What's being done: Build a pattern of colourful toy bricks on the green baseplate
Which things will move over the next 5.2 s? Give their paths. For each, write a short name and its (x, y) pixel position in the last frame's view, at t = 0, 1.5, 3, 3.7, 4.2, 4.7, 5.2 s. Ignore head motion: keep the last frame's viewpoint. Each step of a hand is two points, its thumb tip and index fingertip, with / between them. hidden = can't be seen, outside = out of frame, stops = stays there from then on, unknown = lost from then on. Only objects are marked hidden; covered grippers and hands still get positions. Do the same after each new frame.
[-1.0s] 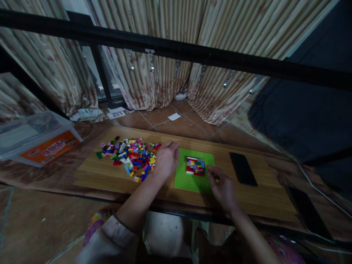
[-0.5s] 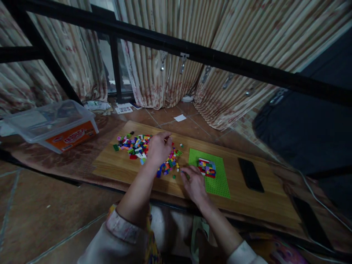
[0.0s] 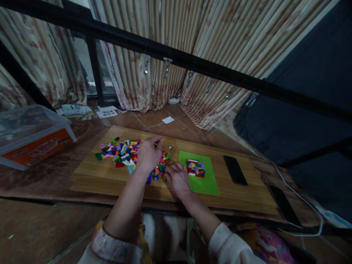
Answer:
left hand: (161, 142)/(163, 138) (170, 152)/(173, 152) (197, 181)/(198, 171) (198, 182)/(198, 171) (196, 182)/(196, 176) (195, 182)/(197, 178) (196, 184)/(197, 173)
right hand: (165, 174)/(165, 175) (203, 171)/(197, 163) (203, 169)/(198, 157) (202, 168)/(198, 158) (203, 169)/(193, 160) unknown

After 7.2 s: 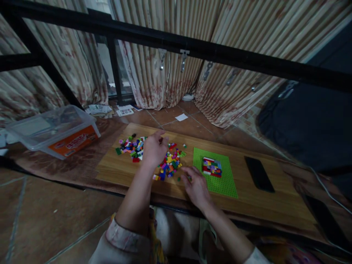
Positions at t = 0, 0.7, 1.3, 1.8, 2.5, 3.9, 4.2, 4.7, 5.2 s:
dark green rectangular brick: hidden (178, 164) (205, 177) (210, 179) hidden (207, 165) stops
left hand: (167, 137)/(165, 132) (170, 142)/(170, 137) (205, 180)/(206, 180) (208, 180)/(213, 175) (203, 170)/(203, 166) unknown
right hand: (184, 175)/(179, 169) (178, 168)/(176, 159) (204, 183)/(206, 177) (212, 184)/(210, 178) (211, 167)/(210, 162) (220, 160)/(224, 158) (223, 179)/(220, 176) (191, 183)/(187, 179) (182, 180)/(178, 180)

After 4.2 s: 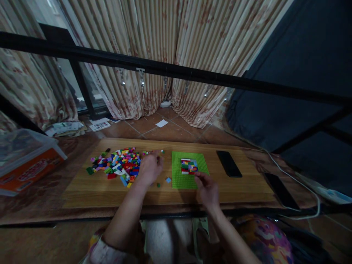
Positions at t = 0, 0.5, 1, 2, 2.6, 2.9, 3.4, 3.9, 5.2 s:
small dark green brick: (158, 185) (158, 185) (160, 187) (190, 172) (192, 170) hidden hidden hidden hidden
small light blue brick: (168, 180) (168, 180) (168, 180) (168, 180) (168, 180) (168, 180) (168, 180) hidden (183, 180)
left hand: (161, 158)/(161, 152) (145, 152)/(144, 146) (149, 153)/(150, 148) (188, 180)/(190, 172) (191, 178)/(192, 170) (191, 179)/(192, 170) (191, 179)/(192, 170) (180, 167)/(180, 161) (157, 156)/(158, 153)
right hand: (197, 177)/(196, 174) (171, 188)/(167, 184) (162, 186)/(158, 187) (195, 171)/(193, 169) (197, 169)/(196, 166) (195, 168)/(195, 166) (194, 168)/(195, 165) (201, 167)/(201, 166) (183, 181)/(181, 177)

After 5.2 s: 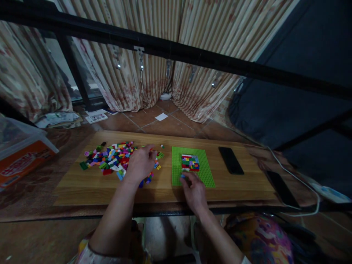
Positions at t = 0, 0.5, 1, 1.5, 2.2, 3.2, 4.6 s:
left hand: (156, 152)/(156, 148) (184, 176)/(186, 168) (193, 181)/(194, 170) (193, 181)/(195, 171) (193, 181)/(195, 170) (190, 183)/(192, 174) (97, 133)/(101, 131)
right hand: (183, 178)/(181, 175) (199, 169)/(201, 162) (203, 167)/(205, 163) (197, 166)/(201, 164) (196, 167)/(198, 167) (197, 167)/(198, 169) (165, 157)/(161, 151)

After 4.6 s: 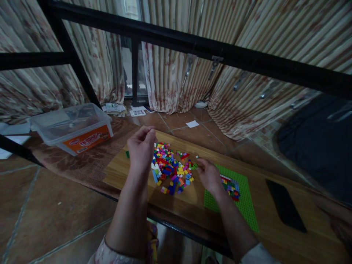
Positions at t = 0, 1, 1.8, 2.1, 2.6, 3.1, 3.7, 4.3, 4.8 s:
left hand: (157, 131)/(157, 129) (224, 201)/(226, 194) (234, 209)/(232, 194) (234, 210)/(233, 197) (233, 210)/(233, 194) (233, 211)/(232, 197) (230, 200)/(229, 186) (193, 149)/(188, 143) (194, 152)/(190, 145)
right hand: (200, 169)/(197, 161) (247, 201)/(242, 200) (244, 195)/(242, 197) (243, 193)/(241, 196) (237, 193)/(239, 195) (234, 192)/(236, 197) (253, 199)/(248, 201) (206, 214)/(199, 212) (238, 199)/(241, 196)

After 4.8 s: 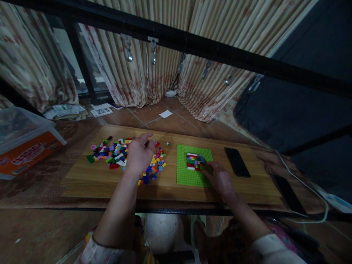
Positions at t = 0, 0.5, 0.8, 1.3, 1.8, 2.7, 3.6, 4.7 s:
dark blue brick: hidden hidden hidden hidden hidden (150, 177) (157, 167) (183, 163)
left hand: (155, 140)/(153, 135) (153, 140)/(152, 135) (149, 139)/(148, 134) (145, 138)/(145, 134) (141, 138)/(142, 133) (135, 137)/(136, 131) (148, 144)/(150, 143) (182, 163)/(183, 168)
right hand: (204, 170)/(206, 167) (204, 170)/(201, 168) (206, 173)/(203, 171) (203, 177)/(201, 175) (204, 176)/(203, 172) (149, 180)/(145, 173) (157, 171)/(157, 166) (186, 161)/(184, 162)

